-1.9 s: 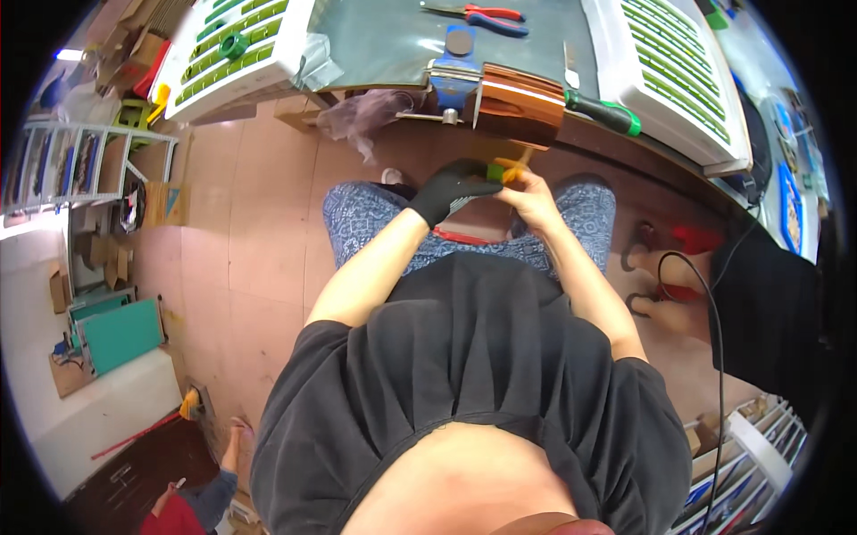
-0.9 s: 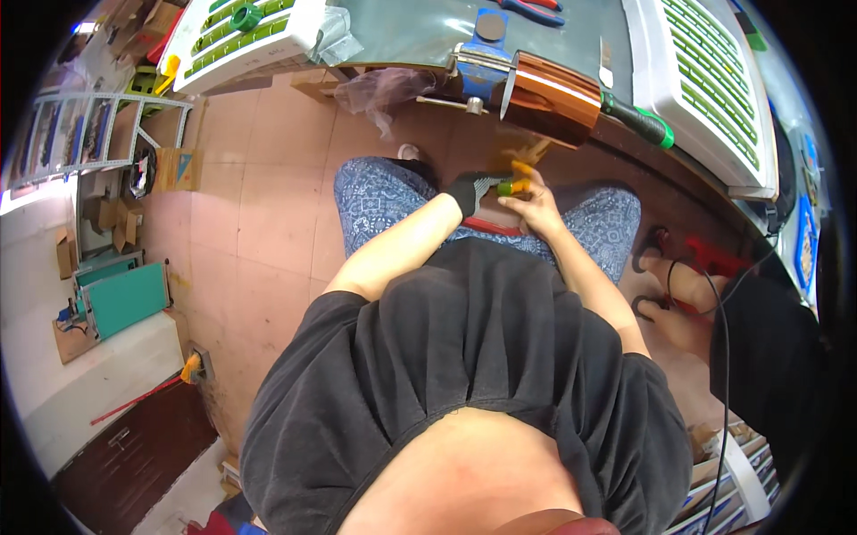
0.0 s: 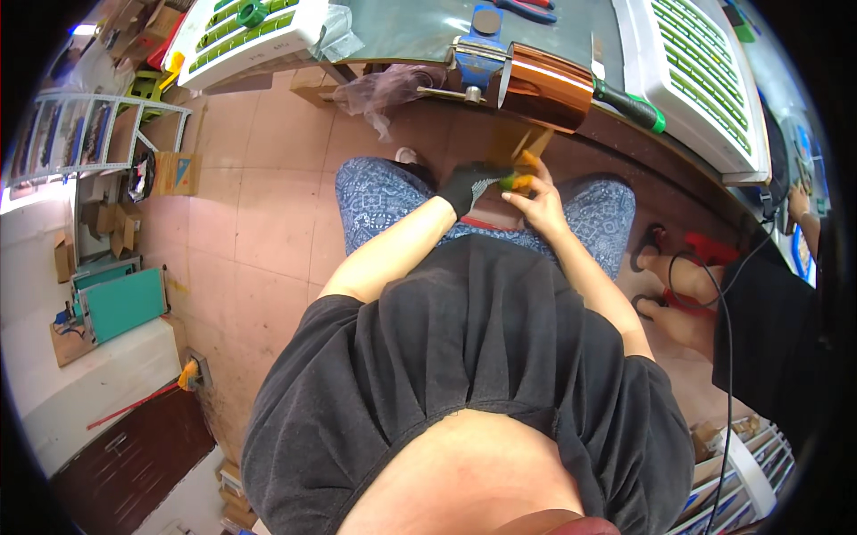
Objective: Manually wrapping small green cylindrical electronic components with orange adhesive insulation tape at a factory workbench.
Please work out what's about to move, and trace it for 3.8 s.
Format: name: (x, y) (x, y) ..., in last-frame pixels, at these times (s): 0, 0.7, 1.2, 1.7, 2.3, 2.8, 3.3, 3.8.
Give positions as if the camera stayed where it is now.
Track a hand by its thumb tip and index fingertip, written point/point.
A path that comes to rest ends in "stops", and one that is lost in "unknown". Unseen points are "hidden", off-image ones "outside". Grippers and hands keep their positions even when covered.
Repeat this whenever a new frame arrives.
small metal cutting blade: (597, 55) (597, 55) (597, 55) (597, 55) (597, 55) (597, 55) (568, 112) (525, 188)
left hand: (507, 179)/(508, 174) (506, 172)/(503, 168) (508, 189)/(506, 172) (510, 176)/(516, 170) (514, 176)/(514, 158) (503, 195)/(504, 162) (505, 196)/(513, 186) (504, 191)/(514, 188)
right hand: (507, 198)/(512, 182) (520, 195)/(522, 182) (510, 196)/(511, 185) (515, 190)/(519, 177) (516, 191)/(523, 170) (596, 123)/(602, 95) (605, 113)/(615, 110) (544, 204)/(542, 194)

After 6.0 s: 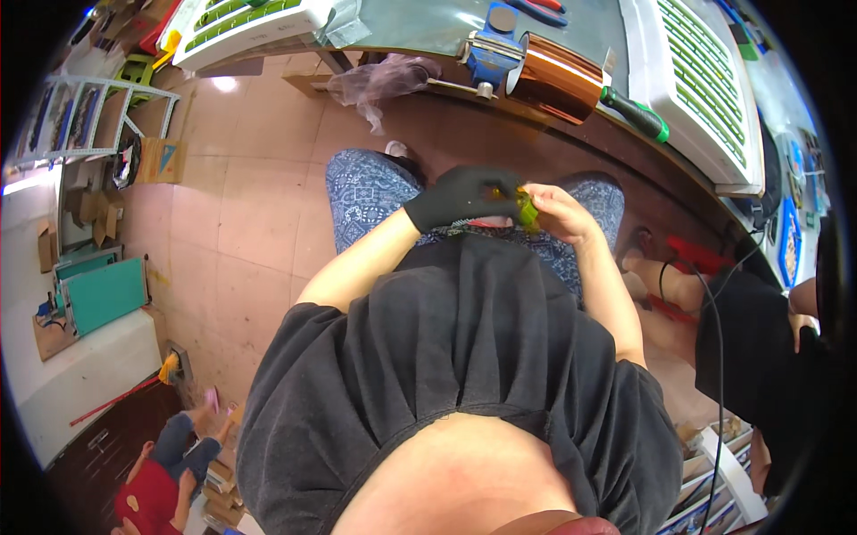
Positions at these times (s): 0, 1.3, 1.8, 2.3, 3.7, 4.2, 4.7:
green cylindrical component: (526, 209) (519, 187) (516, 193) (523, 203) (515, 210) (484, 166) (521, 182)
left hand: (513, 214)/(515, 198) (507, 179)/(507, 172) (508, 181)/(507, 176) (506, 219)/(512, 209) (508, 224)/(502, 207) (486, 200)/(496, 173) (514, 172)/(527, 168)
right hand: (534, 195)/(510, 195) (510, 200)/(527, 175) (523, 195)/(519, 175) (530, 198)/(514, 188) (527, 191)/(505, 193) (502, 199)/(509, 147) (516, 203)/(527, 165)

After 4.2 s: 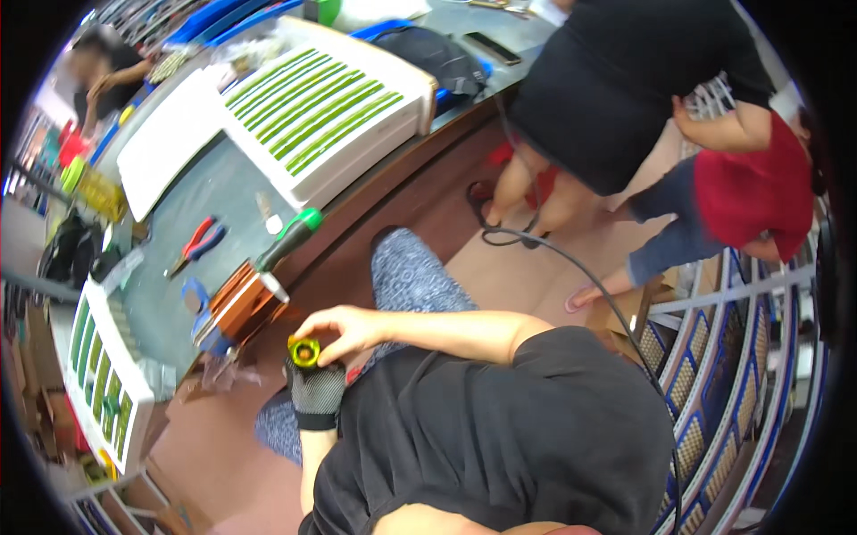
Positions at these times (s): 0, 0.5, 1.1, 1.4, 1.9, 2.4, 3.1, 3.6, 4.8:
green cylindrical component: (305, 352) (323, 341) (323, 349) (325, 355) (325, 355) (328, 355) (349, 361) (336, 328) (304, 362)
left hand: (339, 357)/(323, 337) (314, 342)/(317, 328) (316, 378)/(308, 364) (313, 381)/(304, 362) (315, 380)/(312, 371) (322, 376)/(317, 366) (353, 383)/(345, 371) (321, 375)/(309, 365) (314, 363)/(304, 353)
right hand: (327, 364)/(294, 333) (336, 355)/(313, 329) (345, 353)/(321, 332) (347, 355)/(322, 336) (345, 359)/(320, 341) (345, 362)/(320, 342) (359, 369)/(334, 360) (341, 329)/(320, 318) (321, 370)/(291, 363)

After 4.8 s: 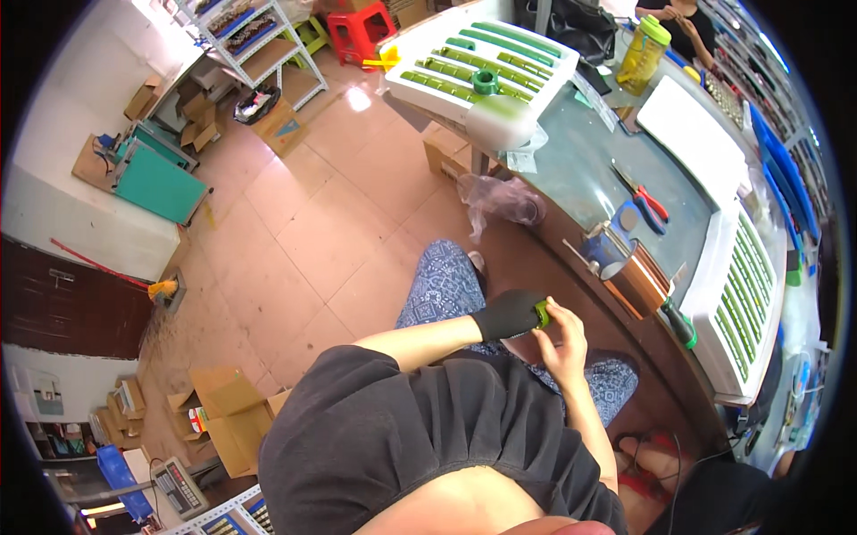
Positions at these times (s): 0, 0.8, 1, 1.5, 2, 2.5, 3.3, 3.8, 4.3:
green cylindrical component: hidden hidden hidden hidden (452, 34) (549, 343) (599, 336) (592, 339) (590, 343)
left hand: (537, 321)/(544, 308) (482, 34)/(453, 34) (506, 55)/(480, 51) (470, 51)/(469, 51) (442, 32)/(437, 27) (544, 335)/(550, 318) (573, 303)/(575, 287) (571, 309)/(576, 299) (571, 311)/(577, 300)
right hand: (539, 333)/(550, 307) (536, 347)/(538, 335) (539, 360)/(542, 352) (538, 359)/(541, 352) (540, 362)/(543, 353) (558, 344)/(551, 327) (600, 330)/(603, 314) (578, 337)/(580, 333) (575, 337)/(577, 337)

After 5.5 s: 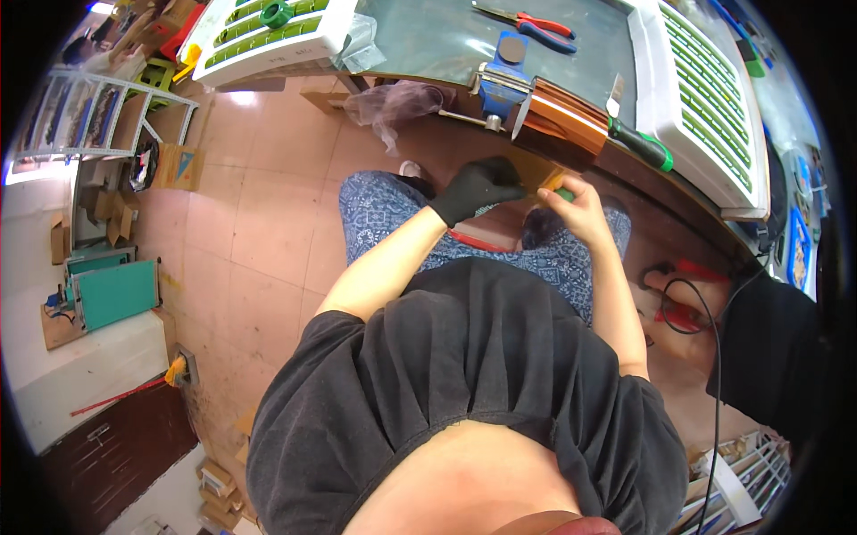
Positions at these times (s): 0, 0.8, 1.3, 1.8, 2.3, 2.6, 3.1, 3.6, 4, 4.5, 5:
green cylindrical component: (562, 194) (511, 204) (505, 213) (507, 213) (507, 219) (502, 211) (491, 209) (498, 215) (515, 197) (522, 209) (525, 197)
wide roll of orange tape: (562, 124) (566, 118) (568, 122) (568, 119) (569, 120) (551, 115) (526, 120) (524, 123) (564, 118) stops
left hand: (520, 196)/(515, 182) (505, 227)/(496, 207) (505, 223)/(499, 207) (496, 230)/(496, 206) (500, 231)/(497, 210) (498, 223)/(493, 208) (489, 221)/(489, 210) (483, 203)/(491, 200) (515, 207)/(511, 199) (521, 204)/(520, 197) (518, 213)/(516, 196)
right hand: (541, 197)/(546, 199) (520, 192)/(510, 191) (512, 199)/(503, 196) (514, 199)/(500, 210) (527, 209)/(507, 216) (508, 219)/(503, 210) (495, 216)/(492, 210) (502, 232)/(507, 218) (515, 214)/(516, 200) (519, 225)/(525, 207) (523, 214)/(526, 189)

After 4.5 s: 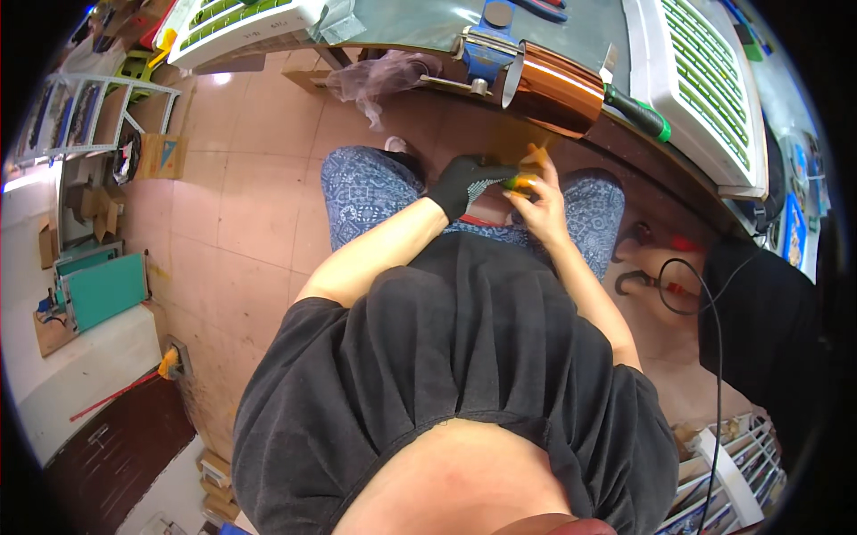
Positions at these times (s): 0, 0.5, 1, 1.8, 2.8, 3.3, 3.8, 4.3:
green cylindrical component: (512, 181) (514, 168) (519, 173) (514, 169) (509, 174) (490, 188) (508, 181) (527, 213)
small metal cutting blade: (608, 63) (608, 63) (608, 63) (611, 114) (518, 160) (553, 177) (603, 53) (603, 53)
left hand: (510, 175)/(509, 168) (507, 184)/(505, 167) (519, 170)/(523, 160) (507, 182)/(515, 177) (514, 172)/(518, 175) (492, 193)/(494, 190) (502, 190)/(507, 184) (514, 228)/(525, 204)
right hand: (508, 197)/(514, 178) (512, 185)/(515, 160) (521, 192)/(526, 177) (609, 127)/(621, 122) (538, 177)/(531, 159) (566, 179)/(566, 168) (576, 170)/(577, 147) (540, 194)/(515, 200)

